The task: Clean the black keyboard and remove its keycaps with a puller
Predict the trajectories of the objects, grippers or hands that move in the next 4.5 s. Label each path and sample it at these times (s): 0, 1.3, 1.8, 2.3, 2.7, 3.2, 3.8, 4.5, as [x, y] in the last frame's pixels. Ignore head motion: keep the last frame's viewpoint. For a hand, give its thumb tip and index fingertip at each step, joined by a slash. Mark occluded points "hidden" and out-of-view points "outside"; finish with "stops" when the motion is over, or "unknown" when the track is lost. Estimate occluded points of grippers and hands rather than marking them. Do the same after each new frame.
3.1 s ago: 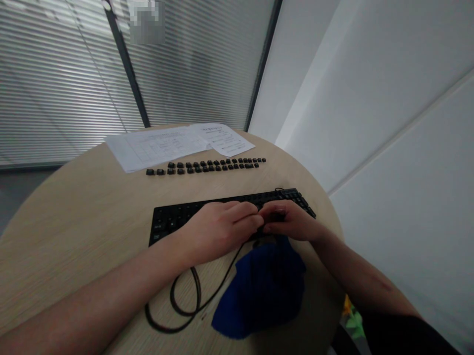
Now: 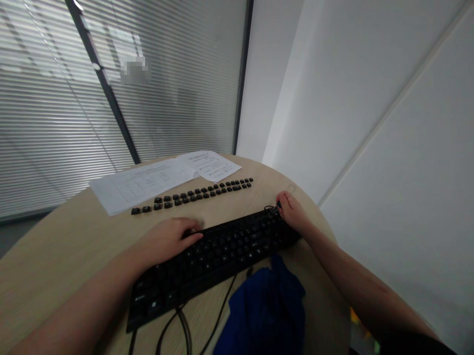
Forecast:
wire keycap puller with black handle: hidden [284, 203] [262, 234] [264, 239] [270, 221] [265, 251] hidden hidden
black keycap: hidden [269, 209] [246, 242] [243, 261] [244, 258] [246, 254] [259, 183] [252, 184]
left hand: [202, 234]/[198, 236] [203, 234]/[202, 233] [237, 252]/[244, 242] [238, 272]/[241, 272] [239, 258]/[241, 256] [242, 263]/[242, 264] [210, 235]/[210, 238] [203, 235]/[202, 238]

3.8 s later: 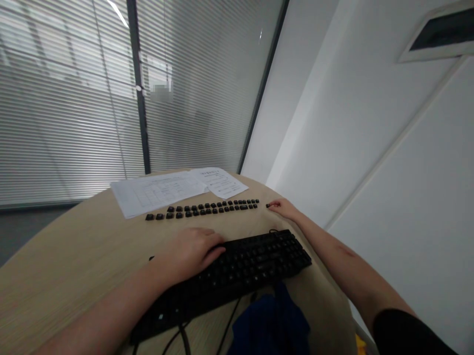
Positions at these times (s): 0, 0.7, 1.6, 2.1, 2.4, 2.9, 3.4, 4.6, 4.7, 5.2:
wire keycap puller with black handle: hidden hidden [302, 215] [293, 227] [291, 226] [288, 229] [286, 229] [296, 227] [297, 226] [254, 232]
black keycap: hidden hidden hidden hidden hidden hidden hidden hidden [283, 232] [240, 255]
left hand: [223, 249]/[220, 252] [215, 248]/[212, 252] [210, 247]/[206, 248] [212, 248]/[206, 252] unknown
right hand: [269, 208]/[268, 208] [263, 208]/[260, 206] [305, 211]/[299, 213] [292, 219]/[288, 226] [290, 220]/[288, 227] [286, 223]/[286, 230] [283, 225]/[281, 231] [298, 218]/[292, 224] [297, 218]/[294, 224] [250, 232]/[249, 231]

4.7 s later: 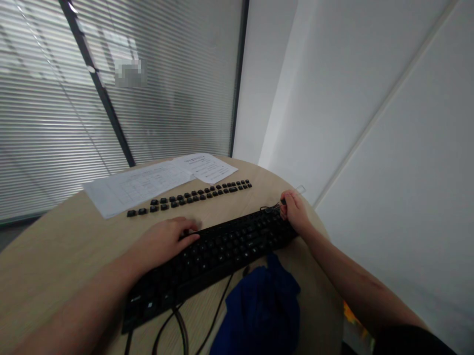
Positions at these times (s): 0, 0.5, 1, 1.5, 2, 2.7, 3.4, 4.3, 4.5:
wire keycap puller with black handle: [284, 202] [237, 215] [238, 229] [248, 226] [254, 226] [251, 236] [272, 190] hidden hidden
black keycap: [272, 210] [224, 239] [227, 250] [239, 252] [234, 250] [227, 247] [263, 193] [254, 183] [253, 184]
left hand: [199, 235]/[198, 234] [221, 244]/[228, 236] [222, 252]/[226, 253] [231, 255]/[235, 255] [230, 250]/[233, 248] [224, 252]/[226, 246] [211, 240]/[210, 243] [171, 231]/[167, 244] [170, 231]/[167, 243]
right hand: [283, 194]/[282, 201] [233, 216]/[233, 215] [236, 215]/[233, 226] [242, 212]/[241, 229] [247, 214]/[249, 228] [232, 246]/[227, 243] [260, 197]/[257, 196] [254, 186]/[251, 186] [253, 186]/[249, 185]

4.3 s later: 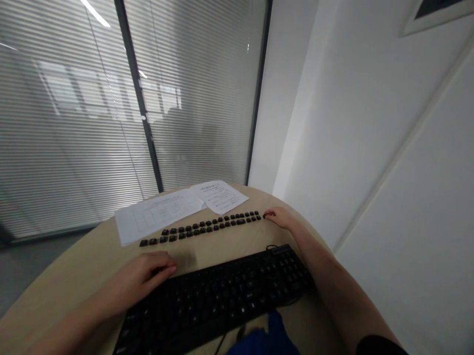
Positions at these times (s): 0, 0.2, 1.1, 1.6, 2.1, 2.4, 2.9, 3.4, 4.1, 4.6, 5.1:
wire keycap puller with black handle: hidden hidden [288, 197] [299, 236] [296, 243] stops
left hand: [174, 268]/[170, 280] [173, 268]/[170, 280] [178, 268]/[181, 269] [180, 276]/[184, 272] unknown
right hand: [266, 218]/[263, 217] [265, 217]/[261, 216] [291, 188]/[279, 196] [299, 228]/[294, 233] [295, 233]/[294, 243] [289, 234]/[291, 246] [289, 237]/[290, 248] [288, 238]/[288, 248] [293, 237]/[290, 247] unknown

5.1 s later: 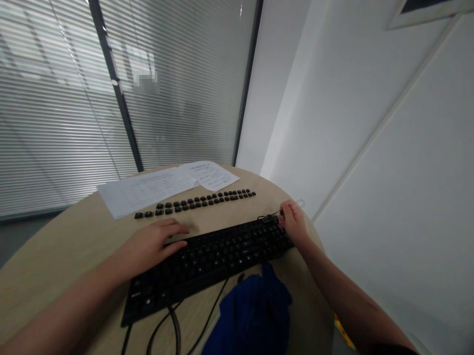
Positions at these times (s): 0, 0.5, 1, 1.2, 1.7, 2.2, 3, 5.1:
wire keycap puller with black handle: [283, 211] [231, 238] [237, 240] [236, 247] [251, 233] hidden hidden [286, 211]
black keycap: [269, 217] [216, 256] [210, 254] [215, 256] [232, 237] [261, 192] stops
left hand: [185, 241]/[189, 236] [210, 262]/[216, 256] [201, 261]/[211, 251] [205, 263]/[213, 254] [202, 267]/[214, 242] [178, 235]/[191, 231] [184, 239]/[194, 240] [187, 240]/[191, 240]
right hand: [279, 204]/[277, 213] [227, 224]/[226, 233] [235, 224]/[231, 250] [222, 249]/[213, 253] [234, 239]/[230, 234] [262, 195]/[261, 195] [260, 195]/[259, 194] [282, 204]/[280, 211]

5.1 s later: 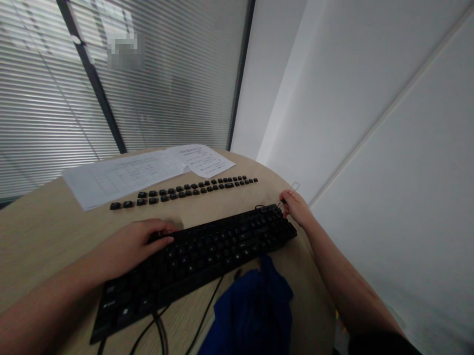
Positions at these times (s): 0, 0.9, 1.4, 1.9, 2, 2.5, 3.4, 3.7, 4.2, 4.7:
wire keycap puller with black handle: [285, 200] [280, 205] [286, 203] [292, 200] [292, 199] [236, 241] [233, 256] [238, 259] hidden hidden
black keycap: hidden hidden hidden [277, 204] [277, 202] [216, 263] [214, 268] [216, 271] [266, 183] [260, 180]
left hand: [173, 235]/[179, 234] [174, 235]/[179, 232] [173, 236]/[178, 234] [173, 238]/[180, 233] [177, 238]/[183, 232] [207, 271]/[216, 259] [203, 272]/[213, 265] [207, 276]/[219, 272] [181, 239]/[188, 240] [179, 239]/[187, 245]
right hand: [281, 193]/[278, 200] [277, 201]/[278, 208] unknown

